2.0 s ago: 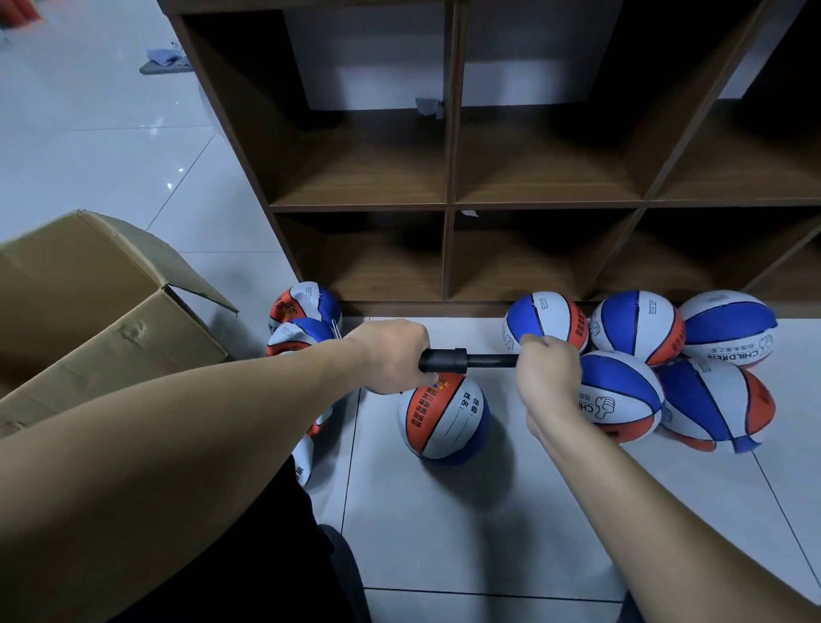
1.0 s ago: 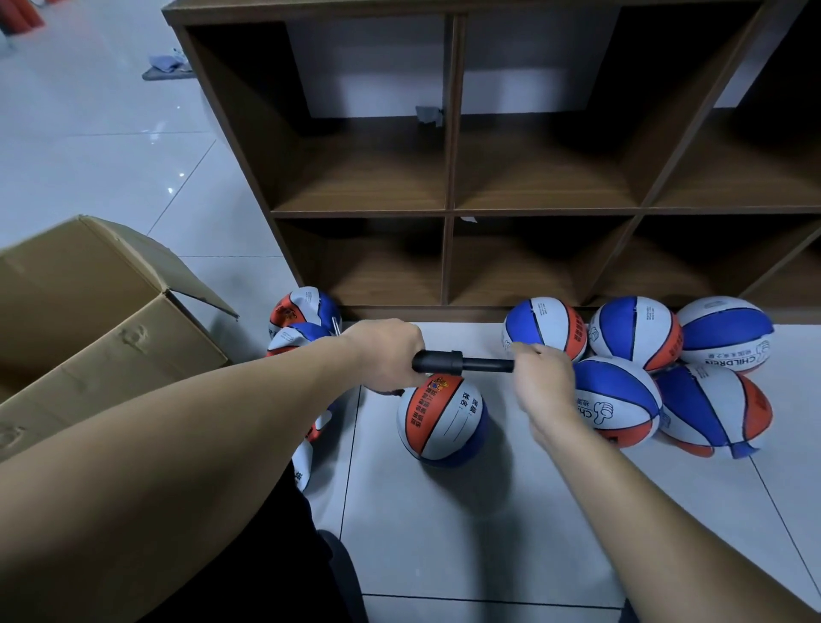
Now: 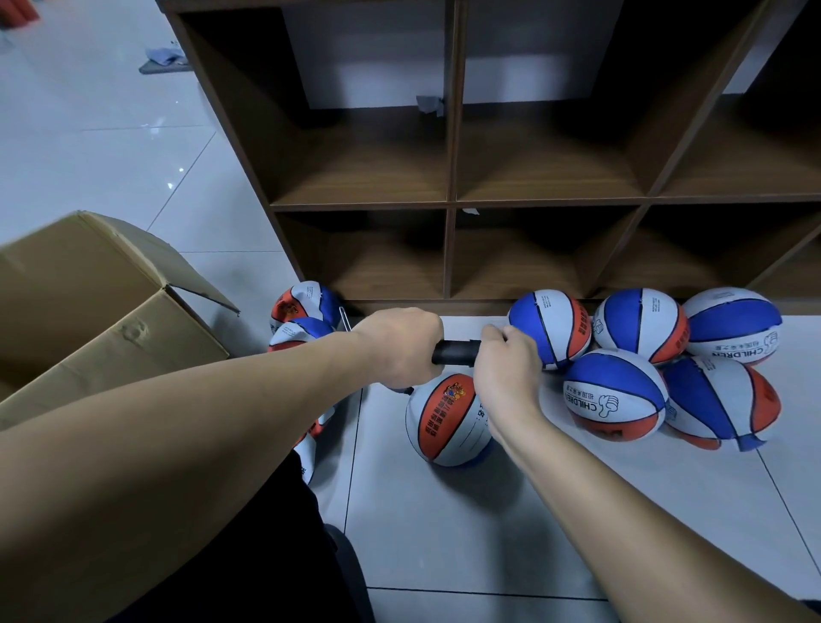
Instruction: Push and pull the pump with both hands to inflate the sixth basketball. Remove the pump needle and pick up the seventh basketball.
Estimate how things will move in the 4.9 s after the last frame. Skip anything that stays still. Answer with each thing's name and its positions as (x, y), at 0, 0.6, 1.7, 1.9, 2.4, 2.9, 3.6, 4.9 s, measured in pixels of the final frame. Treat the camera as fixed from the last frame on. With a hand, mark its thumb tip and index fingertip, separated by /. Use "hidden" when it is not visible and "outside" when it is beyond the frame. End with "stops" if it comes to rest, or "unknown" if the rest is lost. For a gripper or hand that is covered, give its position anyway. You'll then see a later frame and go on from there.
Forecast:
black hand pump: (452, 352) (436, 346) (440, 343) (430, 336) (388, 345) (431, 407) (467, 433) (322, 300)
round red, white and blue basketball: (450, 420) (450, 420) (450, 420) (450, 420) (441, 436) (465, 477) (471, 487) (452, 324)
left hand: (435, 357)/(422, 363) (408, 350)/(399, 355) (420, 352)/(413, 358) (411, 352)/(401, 355) (380, 367)/(360, 368) (430, 439)/(417, 435) (446, 447)/(441, 446) (328, 327)/(302, 323)
right hand: (495, 334)/(498, 355) (542, 348)/(560, 359) (471, 304)/(473, 342) (494, 289)/(460, 337) (411, 427)/(431, 394) (439, 496)/(470, 423) (438, 507)/(460, 434) (440, 332)/(461, 288)

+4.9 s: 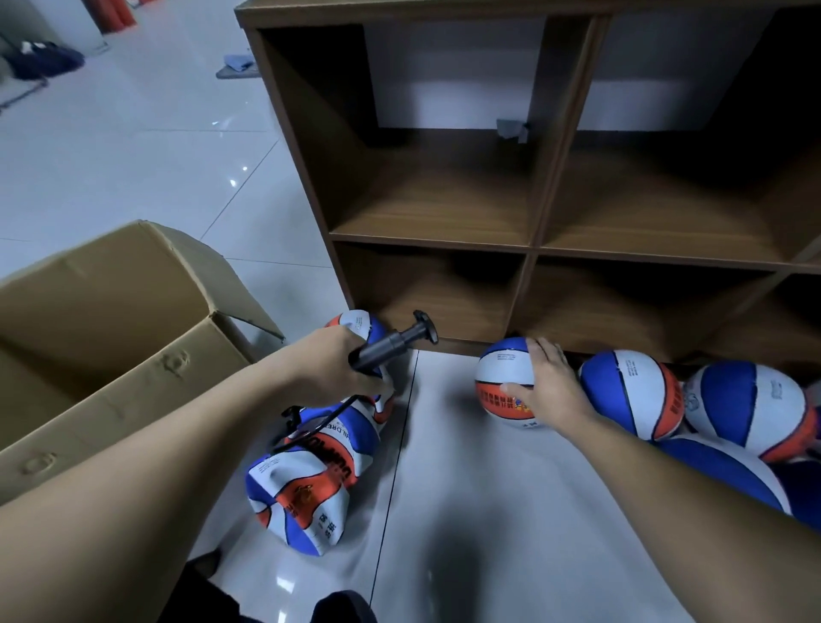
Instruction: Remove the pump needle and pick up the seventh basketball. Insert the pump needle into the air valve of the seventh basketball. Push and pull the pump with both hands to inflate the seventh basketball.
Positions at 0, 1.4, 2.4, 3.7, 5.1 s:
black hand pump: (378, 352) (275, 369) (516, 358) (534, 402) (515, 453)
round red, white and blue basketball: (516, 382) (444, 389) stops
limp red, white and blue basketball: (300, 500) (265, 539) (550, 508) (543, 501) (519, 591)
left hand: (381, 385)/(354, 378) (275, 410)/(252, 401) (516, 408)/(496, 394) (509, 436)/(499, 429) (501, 485)/(479, 466)
right hand: (501, 388)/(529, 339) (275, 539)/(302, 487) (513, 475)/(560, 431) (515, 450)/(552, 466) (605, 434)/(571, 461)

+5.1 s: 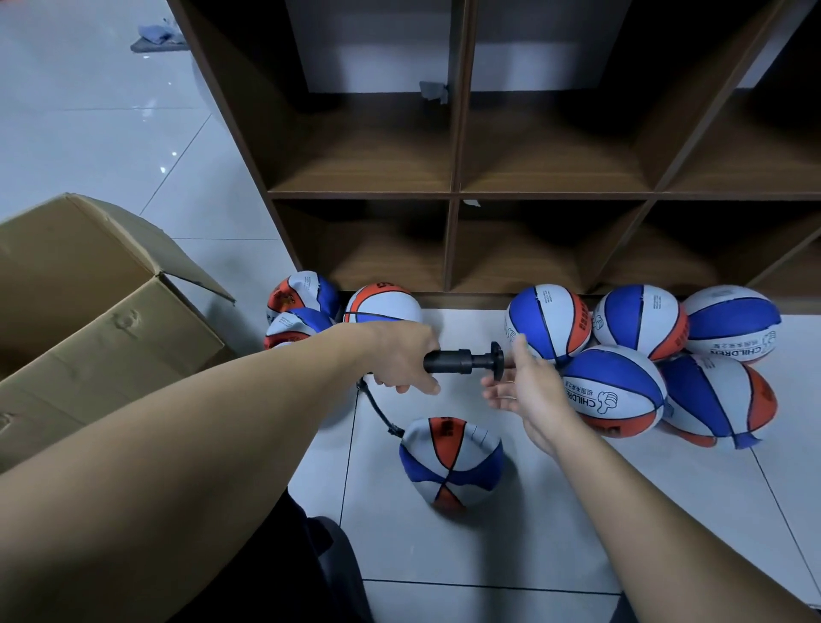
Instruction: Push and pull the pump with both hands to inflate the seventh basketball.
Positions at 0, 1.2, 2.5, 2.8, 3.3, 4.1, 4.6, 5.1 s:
black hand pump: (445, 362) (449, 378) (447, 375) (453, 378) (446, 370) (442, 375) (445, 369) (439, 357)
left hand: (435, 388)/(417, 377) (442, 384)/(420, 382) (438, 383)/(418, 381) (446, 382)/(425, 381) (434, 380)/(414, 378) (427, 374)/(408, 373) (431, 372)/(413, 374) (415, 361)/(399, 365)
right hand: (516, 339)/(493, 367) (512, 359)/(509, 382) (519, 359)/(515, 382) (499, 352)/(491, 378) (510, 353)/(516, 370) (492, 375)/(492, 383) (481, 362)/(481, 372) (535, 353)/(544, 370)

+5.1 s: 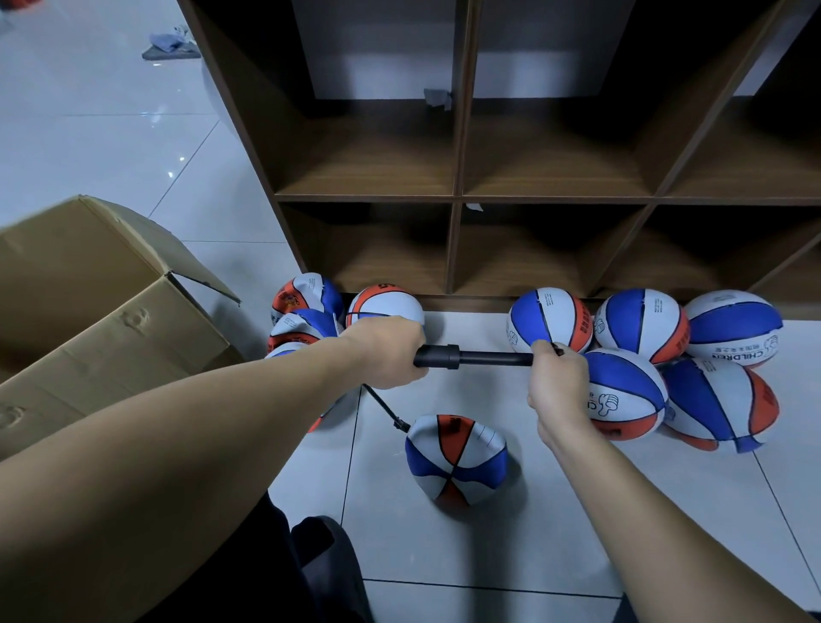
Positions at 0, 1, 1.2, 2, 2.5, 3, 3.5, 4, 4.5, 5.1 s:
left hand: (417, 360)/(401, 364) (436, 373)/(421, 371) (413, 367)/(397, 367) (432, 368)/(415, 367) (443, 369)/(423, 368) (420, 357)/(407, 364) (427, 363)/(413, 368) (432, 369)/(417, 371) (424, 362)/(405, 359) (439, 368)/(418, 361)
right hand: (536, 354)/(545, 370) (491, 349)/(493, 366) (527, 356)/(542, 367) (492, 346)/(491, 367) (496, 339)/(503, 354) (543, 344)/(547, 363) (501, 352)/(498, 373) (490, 340)/(489, 366) (535, 343)/(545, 361) (490, 346)/(490, 367)

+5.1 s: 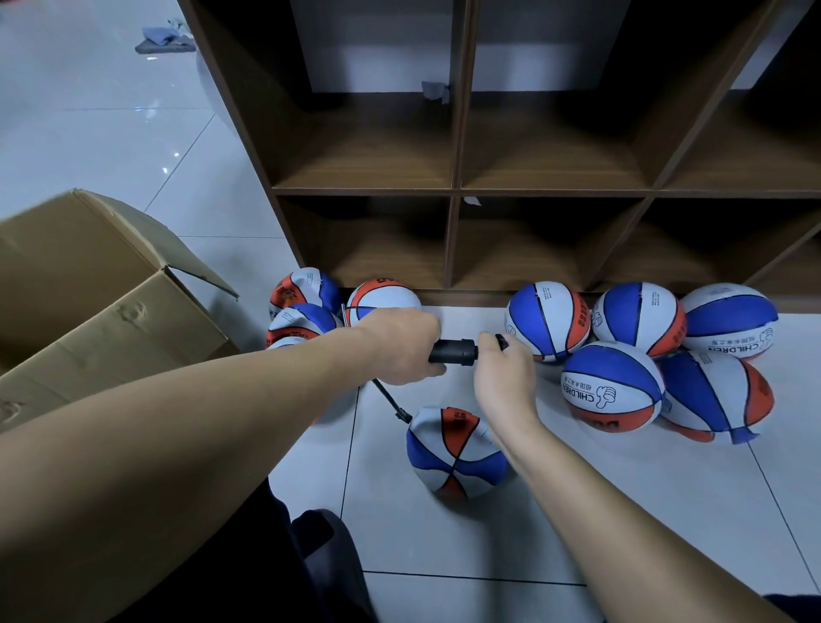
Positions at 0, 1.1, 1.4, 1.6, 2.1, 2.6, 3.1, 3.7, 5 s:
left hand: (439, 360)/(417, 353) (422, 363)/(403, 364) (428, 361)/(410, 358) (432, 366)/(415, 363) (428, 368)/(406, 362) (425, 361)/(406, 360) (437, 363)/(420, 360) (413, 370)/(396, 363) (439, 370)/(418, 363)
right hand: (489, 338)/(489, 359) (516, 348)/(520, 368) (493, 352)/(493, 371) (484, 347)/(474, 370) (509, 340)/(520, 355) (517, 345)/(520, 363) (487, 342)/(481, 359) (514, 348)/(529, 358) (488, 342)/(484, 360)

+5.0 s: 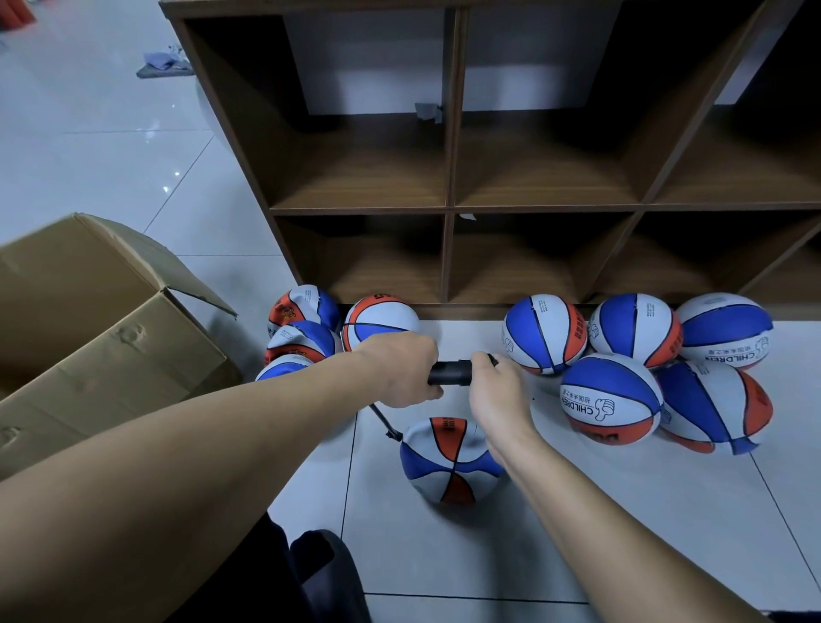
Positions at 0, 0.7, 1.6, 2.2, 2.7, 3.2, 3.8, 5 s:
black hand pump: (445, 372) (432, 372) (442, 378) (427, 370) (435, 367) (439, 376) (414, 368) (437, 366)
left hand: (437, 387)/(415, 380) (418, 383)/(396, 379) (435, 391)/(416, 383) (400, 390)/(381, 380) (416, 365)/(397, 370) (430, 378)/(409, 377) (378, 389)/(362, 377) (406, 365)/(402, 369)
right hand: (484, 358)/(480, 376) (523, 364)/(534, 378) (480, 366)/(478, 384) (534, 364)/(550, 371) (519, 358)/(514, 378) (491, 368)/(485, 386) (524, 365)/(538, 377) (491, 357)/(487, 377)

